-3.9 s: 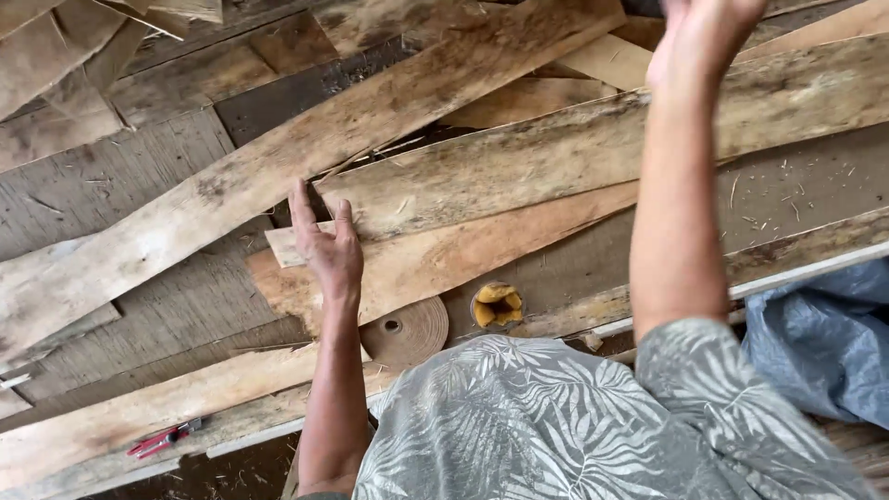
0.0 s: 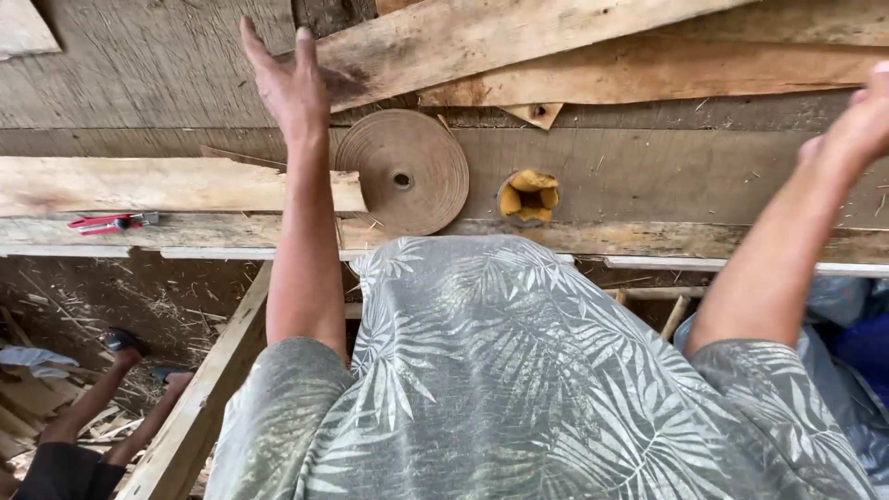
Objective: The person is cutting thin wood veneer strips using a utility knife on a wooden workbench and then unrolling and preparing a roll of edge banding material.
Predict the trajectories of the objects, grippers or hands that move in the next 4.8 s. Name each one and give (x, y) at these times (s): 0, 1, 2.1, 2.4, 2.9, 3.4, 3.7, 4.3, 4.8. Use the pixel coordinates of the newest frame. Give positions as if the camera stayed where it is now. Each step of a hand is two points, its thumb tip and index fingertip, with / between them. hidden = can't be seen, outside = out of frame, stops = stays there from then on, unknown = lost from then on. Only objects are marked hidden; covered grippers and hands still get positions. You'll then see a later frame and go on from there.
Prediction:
brown roll of banding tape: (403, 174) (403, 174) (394, 173) (395, 173) (386, 172) (402, 163) (406, 168) (258, 274) (8, 328)
cup with yellow sponge: (528, 197) (528, 197) (528, 197) (528, 197) (528, 197) (528, 197) (536, 180) (531, 176) (250, 180)
long veneer strip with dark-stained end: (556, 25) (369, 37) stops
left hand: (304, 30)/(237, 20) (387, 122)/(362, 108) (380, 110)/(368, 108) (378, 110)/(368, 107) (352, 124)/(366, 126) (361, 125)/(368, 121) (336, 137)/(339, 130) (226, 266)/(232, 258) (22, 330)/(26, 318)
right hand: (879, 67)/outside (449, 174)/(463, 115) (394, 174)/(435, 118) (403, 171)/(442, 111) (421, 158)/(451, 102) (556, 166)/(593, 145) (568, 193)/(568, 173) (555, 200)/(544, 188) (287, 202)/(277, 187)

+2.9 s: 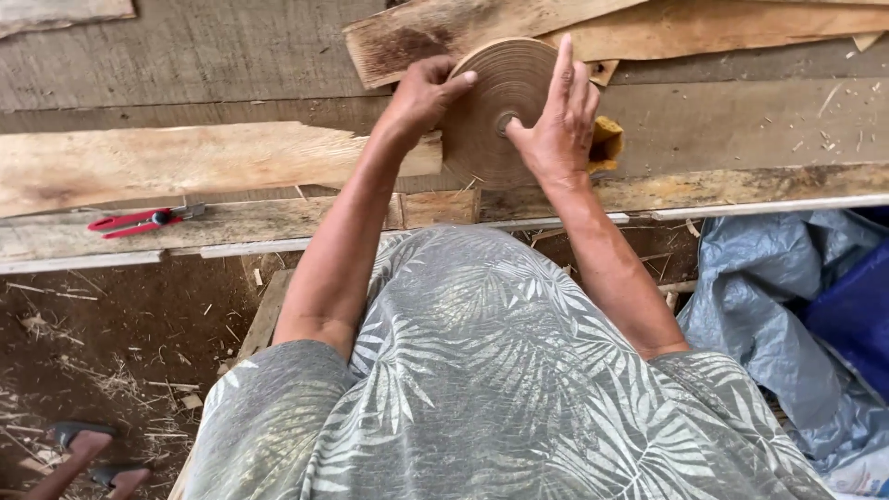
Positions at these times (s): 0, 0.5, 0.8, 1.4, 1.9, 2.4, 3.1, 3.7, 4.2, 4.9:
brown roll of banding tape: (508, 114) (530, 98) (549, 91) (394, 218) (86, 317) outside outside outside outside outside
cup with yellow sponge: (604, 144) (604, 144) (603, 147) (597, 143) (347, 152) (64, 60) outside outside stops
left hand: (474, 72)/(477, 81) (480, 74)/(481, 74) (466, 80)/(467, 74) (331, 235)/(335, 227) (68, 344)/(71, 330) outside outside outside outside outside
right hand: (513, 119)/(573, 40) (643, 110)/(688, 77) (634, 150)/(628, 135) (618, 162)/(609, 151) (386, 169)/(377, 154) (107, 77)/(93, 68) outside (57, 151)/(75, 137) (120, 174)/(134, 159) outside

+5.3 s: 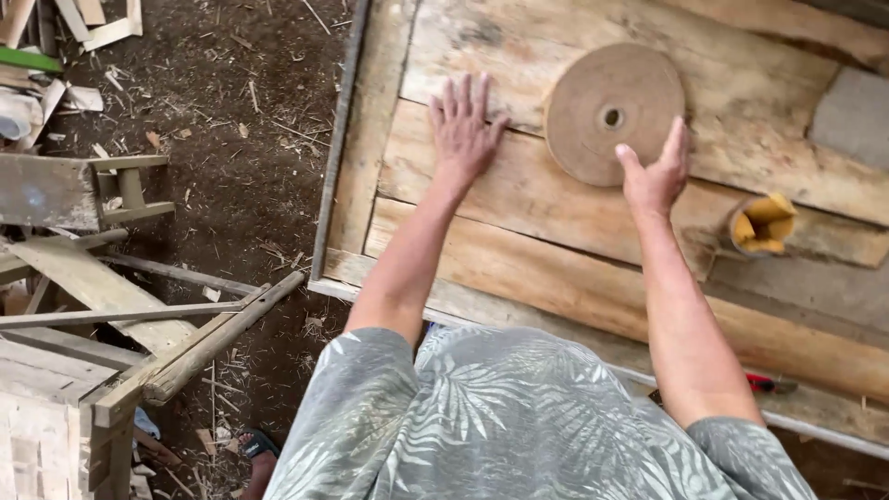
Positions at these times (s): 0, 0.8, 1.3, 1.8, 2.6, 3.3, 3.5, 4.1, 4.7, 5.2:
brown roll of banding tape: (614, 115) (587, 111) stops
wide mottled veneer sheet with narrow tail: (708, 111) (708, 111) (624, 46) (621, 42) (613, 44) (608, 49) (604, 49) (571, 36) (561, 35) (540, 51)
left hand: (509, 114)/(483, 74) (510, 118)/(478, 69) (505, 117)/(476, 71) (504, 118)/(474, 69) (504, 121)/(483, 79) (507, 136)/(512, 129) (512, 130)/(510, 134) (460, 93)/(408, 71) (455, 84)/(405, 71) (456, 85)/(419, 58)
right hand: (621, 148)/(683, 117) (700, 31)/outside (676, 23)/(688, 7) (677, 26)/(686, 9) (662, 6)/(662, 5) (660, 2)/outside (666, 1)/outside outside outside outside

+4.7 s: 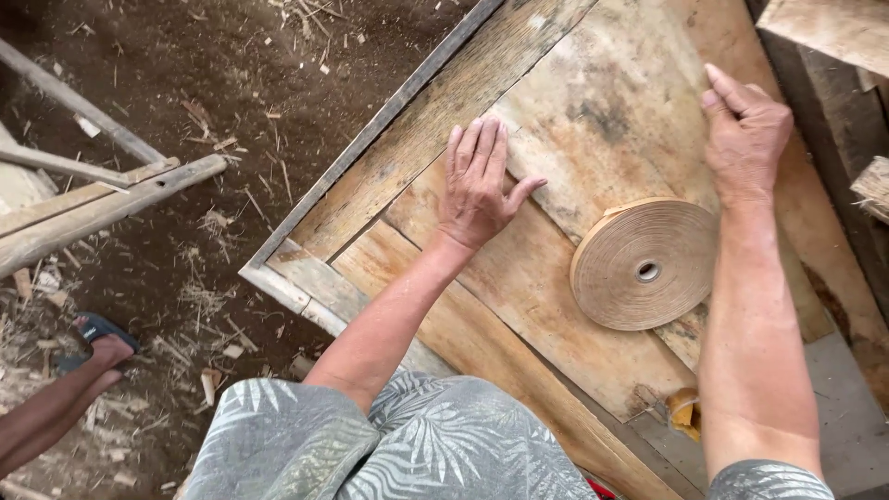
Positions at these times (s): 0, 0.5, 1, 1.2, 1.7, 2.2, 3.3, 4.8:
wide mottled veneer sheet with narrow tail: (667, 174) (637, 172) (722, 239) (718, 249) (714, 254) (759, 360) (716, 286) (707, 300)
left hand: (547, 180)/(502, 128) (546, 179)/(527, 125) (546, 176)/(538, 128) (555, 193)/(554, 143) (556, 195)/(561, 151) (553, 197)/(563, 156) (667, 127)/(704, 69) (670, 114)/(701, 65)
right hand: (697, 88)/(711, 65) (693, 84)/(679, 61) (646, 100)/(674, 64) (607, 119)/(668, 66) (609, 117)/(669, 68) (769, 259)/(773, 252) (655, 330)/(695, 322) (788, 230)/(784, 231)

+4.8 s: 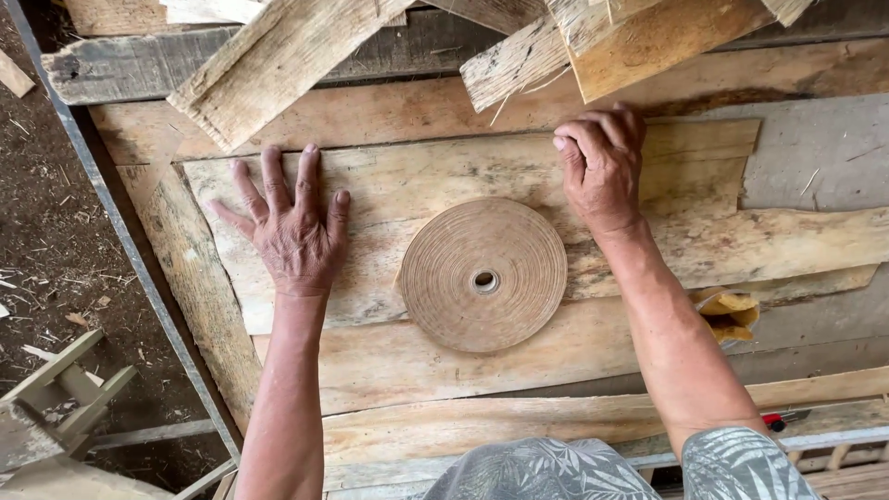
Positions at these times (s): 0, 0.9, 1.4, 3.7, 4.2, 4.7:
wide mottled veneer sheet with narrow tail: (576, 243) (591, 224) (587, 220) (578, 240) (618, 300) (618, 300)
right hand: (556, 131)/(559, 130) (722, 169)/(751, 158) (738, 157)/(754, 153) (641, 173)/(671, 147) (656, 235)/(668, 222) (584, 332)/(588, 317)

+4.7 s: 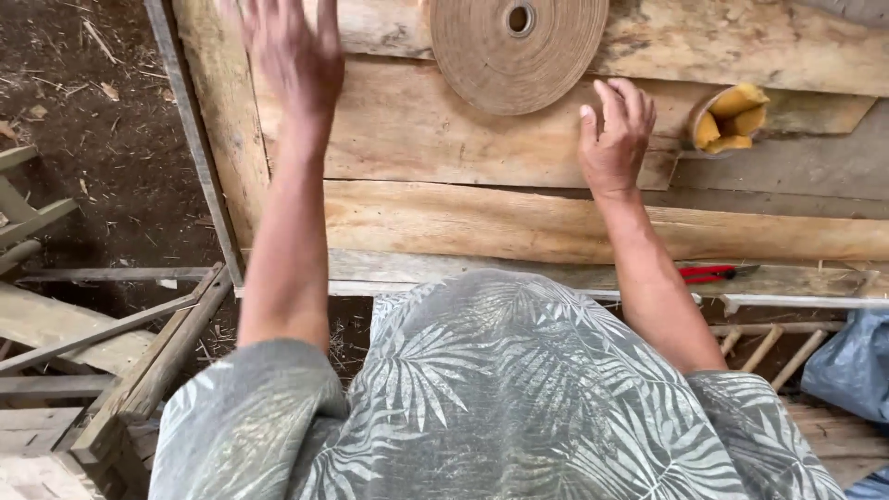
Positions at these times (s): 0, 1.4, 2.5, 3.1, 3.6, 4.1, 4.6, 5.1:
left hand: outside (310, 118)/(248, 111) (320, 134)/(263, 131) (316, 141)/(271, 133) (314, 145)/(270, 132) (406, 82)/(390, 38) (407, 80)/(340, 39) (397, 84)/(384, 43)
right hand: (589, 106)/(598, 83) (639, 151)/(662, 139) (660, 167)/(670, 173) (661, 164)/(674, 172) (661, 172)/(672, 172) stops

